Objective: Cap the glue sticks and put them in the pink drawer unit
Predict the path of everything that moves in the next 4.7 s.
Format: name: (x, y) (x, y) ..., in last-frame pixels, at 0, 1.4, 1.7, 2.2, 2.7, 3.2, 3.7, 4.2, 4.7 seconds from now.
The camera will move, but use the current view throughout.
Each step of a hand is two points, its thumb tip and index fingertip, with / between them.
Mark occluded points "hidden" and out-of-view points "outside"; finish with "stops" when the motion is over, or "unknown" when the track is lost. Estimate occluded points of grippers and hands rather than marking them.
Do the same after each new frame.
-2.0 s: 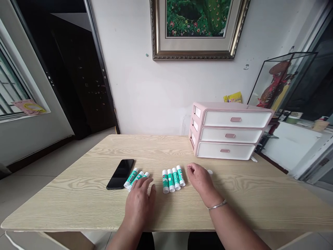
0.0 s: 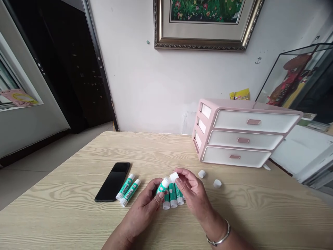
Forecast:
green and white glue stick: (162, 188) (148, 191) (147, 194) (146, 195) (151, 185) (158, 190) (155, 197) stops
green and white glue stick: (131, 192) (131, 192) (131, 192) (131, 192) (131, 192) (131, 192) (131, 192) (139, 187) (152, 185)
small white glue cap: (174, 177) (151, 187) (149, 188) (148, 188) (154, 178) (161, 184) (157, 185) stops
small white glue cap: (202, 174) (202, 174) (202, 174) (202, 174) (202, 174) (202, 174) (203, 177) (201, 178) (190, 171)
left hand: (165, 192)/(168, 183) (153, 188)/(155, 206) (151, 187)/(151, 206) (148, 186)/(149, 205) (151, 188)/(149, 181) (156, 192)/(155, 185) (147, 186)/(148, 184) (137, 191)/(136, 190) (155, 184)/(156, 179)
right hand: (177, 180)/(175, 172) (175, 194)/(170, 184) (181, 181)/(177, 179) (183, 179)/(179, 177) (196, 168)/(193, 166) (211, 172)/(206, 166) (207, 179)/(199, 172) (203, 180)/(196, 174) (189, 169)/(186, 166)

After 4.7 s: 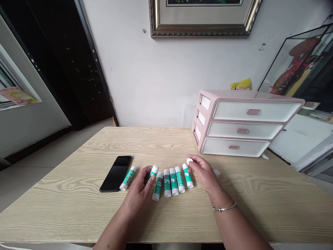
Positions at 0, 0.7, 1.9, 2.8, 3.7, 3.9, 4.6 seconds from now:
green and white glue stick: (152, 175) (174, 174) (168, 176) (166, 178) (148, 182) (143, 184) (149, 180)
small white glue cap: (189, 161) (183, 164) (176, 167) (171, 173) (151, 177) (145, 177) (151, 173)
left hand: (156, 174)/(157, 170) (176, 178)/(178, 173) (170, 180)/(172, 171) (170, 181)/(172, 173) (149, 176)/(150, 190) (144, 174)/(147, 188) (151, 178)/(149, 175)
right hand: (189, 160)/(186, 157) (187, 161)/(183, 159) (179, 170)/(176, 164) (174, 176)/(173, 173) (180, 174)/(176, 173) (182, 170)/(179, 171) (212, 166)/(211, 162)

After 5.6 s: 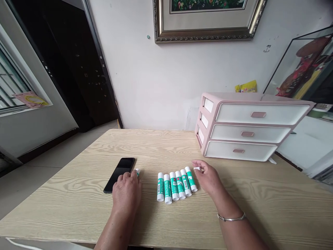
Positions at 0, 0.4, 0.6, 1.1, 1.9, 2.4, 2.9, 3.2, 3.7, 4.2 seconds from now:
green and white glue stick: (136, 174) (147, 171) (162, 172) (172, 180) (172, 185) (169, 184) (154, 180) (150, 183) (146, 188) (147, 187)
small white glue cap: (197, 169) (192, 169) (191, 168) (183, 172) (179, 180) (175, 177) (155, 168) (152, 172) (146, 178) (147, 177)
left hand: (136, 180)/(135, 173) (151, 173)/(149, 166) (164, 174)/(166, 168) (174, 184)/(178, 179) (175, 188)/(180, 181) (167, 190)/(170, 178) (156, 180)/(159, 174) (148, 168)/(156, 182) (147, 172)/(150, 190) (146, 170)/(150, 189)
right hand: (193, 169)/(190, 161) (193, 164)/(192, 158) (193, 168)/(193, 158) (185, 171)/(182, 160) (179, 178)/(177, 166) (191, 167)/(188, 162) (189, 166)/(186, 168) (188, 167)/(185, 169) stops

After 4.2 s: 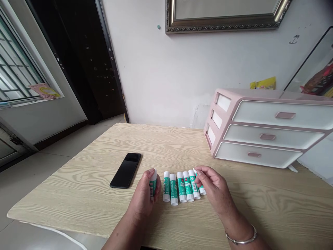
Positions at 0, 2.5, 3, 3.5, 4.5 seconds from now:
green and white glue stick: (153, 185) (161, 186) stops
small white glue cap: (153, 175) (161, 174) stops
white drawer with pink handle: (254, 155) (251, 158) (267, 178) (271, 180) (274, 181)
right hand: (197, 169)/(194, 171) (249, 151)/(245, 153) (263, 171)/(262, 176) (265, 174)/(264, 180) (193, 183)/(193, 174)

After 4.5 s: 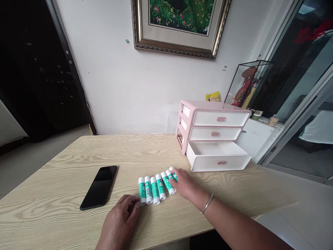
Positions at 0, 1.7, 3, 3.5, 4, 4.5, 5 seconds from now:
green and white glue stick: (148, 190) (148, 190) (148, 190) (148, 190) (148, 190) (148, 184) (157, 180)
green and white glue stick: (142, 191) (142, 191) (142, 191) (142, 191) (142, 191) (143, 188) (156, 187)
pair of green and white glue sticks: (173, 177) (200, 152) hidden hidden hidden hidden hidden
pair of green and white glue sticks: (164, 185) (164, 185) (196, 141) (200, 149) hidden hidden hidden
small white glue cap: (147, 179) (147, 179) (147, 179) (147, 179) (147, 179) (146, 181) (154, 180)
small white glue cap: (141, 181) (141, 181) (141, 181) (141, 181) (141, 181) (138, 184) (149, 188)
right hand: (171, 181)/(170, 173) (201, 147)/(201, 145) (198, 148)/(194, 140) (198, 153)/(200, 152) (176, 159)/(178, 156) (146, 197)/(150, 184) (166, 189)/(161, 179)

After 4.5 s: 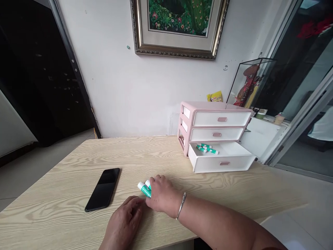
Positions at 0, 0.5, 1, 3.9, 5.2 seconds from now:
green and white glue stick: (150, 185) (160, 182) (199, 138) hidden hidden
green and white glue stick: (146, 190) (158, 189) (198, 144) hidden hidden
small white glue cap: (148, 183) (156, 181) (197, 138) hidden hidden
small white glue cap: (140, 185) (151, 190) (192, 144) hidden hidden
left hand: (139, 206)/(145, 203) (140, 206)/(144, 206) (141, 205)/(144, 206) (141, 182)/(139, 167) (136, 183)/(131, 149)
right hand: (148, 199)/(152, 186) (168, 191)/(163, 181) (205, 147)/(200, 140) (174, 161)/(172, 150) (178, 172)/(174, 144)

